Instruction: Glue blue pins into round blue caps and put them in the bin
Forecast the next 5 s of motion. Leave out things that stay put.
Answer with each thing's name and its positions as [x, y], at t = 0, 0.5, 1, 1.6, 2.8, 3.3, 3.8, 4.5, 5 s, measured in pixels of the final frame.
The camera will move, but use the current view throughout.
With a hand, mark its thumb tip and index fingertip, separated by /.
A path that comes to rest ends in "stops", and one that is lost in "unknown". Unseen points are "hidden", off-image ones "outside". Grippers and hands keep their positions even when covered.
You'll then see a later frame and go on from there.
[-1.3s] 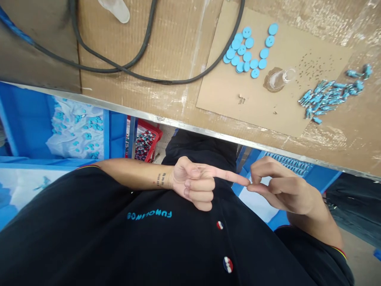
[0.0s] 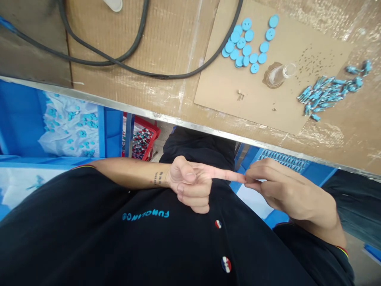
left hand: [192, 176]/[256, 190] [192, 177]/[257, 186] [191, 178]/[257, 186] [193, 178]/[258, 183] [193, 179]/[259, 186] [193, 179]/[262, 187] [195, 179]/[266, 189] [195, 177]/[265, 183] [197, 177]/[259, 184]
right hand: [254, 181]/[255, 197] [255, 176]/[261, 197] [255, 177]/[261, 197] [250, 178]/[267, 196] [259, 179]/[262, 201] [257, 180]/[268, 205] unknown

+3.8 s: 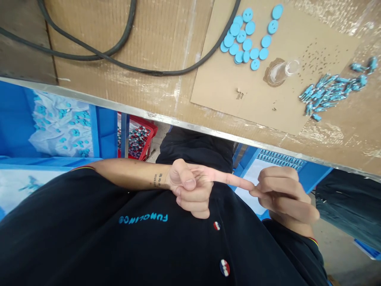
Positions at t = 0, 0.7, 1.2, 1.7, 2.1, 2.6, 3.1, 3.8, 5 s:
left hand: [191, 186]/[265, 195] [191, 184]/[264, 188] [193, 184]/[257, 191] [188, 180]/[254, 179] [189, 184]/[257, 190] [192, 182]/[255, 200] [191, 186]/[255, 202] [192, 186]/[255, 198] [217, 208]/[255, 164]

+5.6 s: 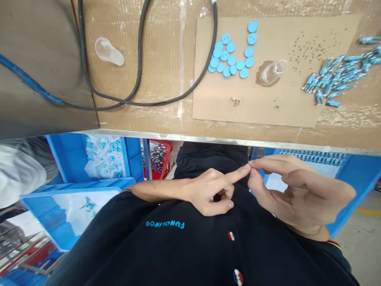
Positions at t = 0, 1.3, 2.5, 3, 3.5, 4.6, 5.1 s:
left hand: [231, 204]/[250, 165] [230, 206]/[250, 166] [228, 205]/[244, 171] [228, 190]/[247, 167] [227, 192]/[244, 170] [230, 179]/[249, 145] [227, 93]/[234, 96]
right hand: [251, 168]/[266, 191] [250, 167]/[286, 196] [248, 171]/[295, 178] [245, 170]/[292, 193] [237, 169]/[291, 190] [246, 152]/[291, 150] [334, 97]/[371, 109]

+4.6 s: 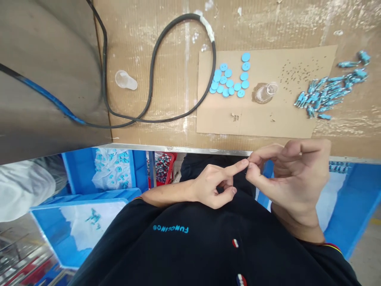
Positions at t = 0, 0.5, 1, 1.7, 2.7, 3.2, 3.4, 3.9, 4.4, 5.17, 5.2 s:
left hand: [234, 189]/[248, 158] [227, 118]/[233, 117] [252, 36]/[245, 30] [259, 84]/[297, 56] [246, 108]/[326, 74] [253, 92]/[306, 68] [253, 99]/[300, 74] [239, 101]/[301, 75] [239, 108]/[302, 77] [228, 104]/[305, 79] [228, 105]/[307, 79]
right hand: [247, 163]/[284, 163] [314, 120]/[347, 128] unknown

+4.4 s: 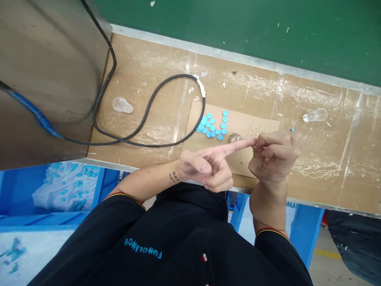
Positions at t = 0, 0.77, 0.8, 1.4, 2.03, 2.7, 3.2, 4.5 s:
left hand: [211, 170]/[257, 143] [205, 165]/[258, 145] [205, 166]/[259, 146] [208, 167]/[262, 147] [234, 201]/[260, 147] [229, 216]/[259, 143] [223, 191]/[254, 148] [241, 206]/[257, 143]
right hand: [256, 139]/[266, 161] [258, 147]/[268, 167] [258, 146]/[268, 167] [258, 146]/[265, 166] [254, 149]/[286, 170] [252, 149]/[281, 168] [254, 147]/[272, 163] [251, 148]/[275, 166]

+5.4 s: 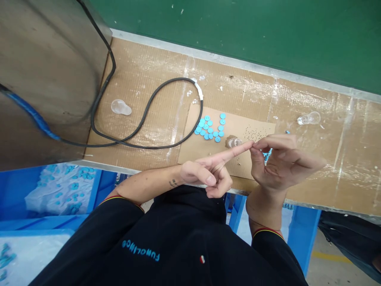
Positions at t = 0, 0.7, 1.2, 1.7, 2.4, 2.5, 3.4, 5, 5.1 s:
left hand: [220, 182]/[249, 146] [193, 166]/[255, 152] [187, 178]/[269, 171] [200, 146]/[230, 132] [191, 177]/[259, 150] [191, 178]/[254, 152] [196, 182]/[256, 154] [203, 183]/[254, 149] [209, 181]/[254, 149]
right hand: [249, 148]/[273, 168] [253, 154]/[267, 177] [250, 164]/[279, 201] [243, 180]/[274, 200] [249, 153]/[269, 177] [250, 150]/[270, 176] [249, 157]/[280, 182] [246, 149]/[265, 171] [247, 148]/[262, 168]

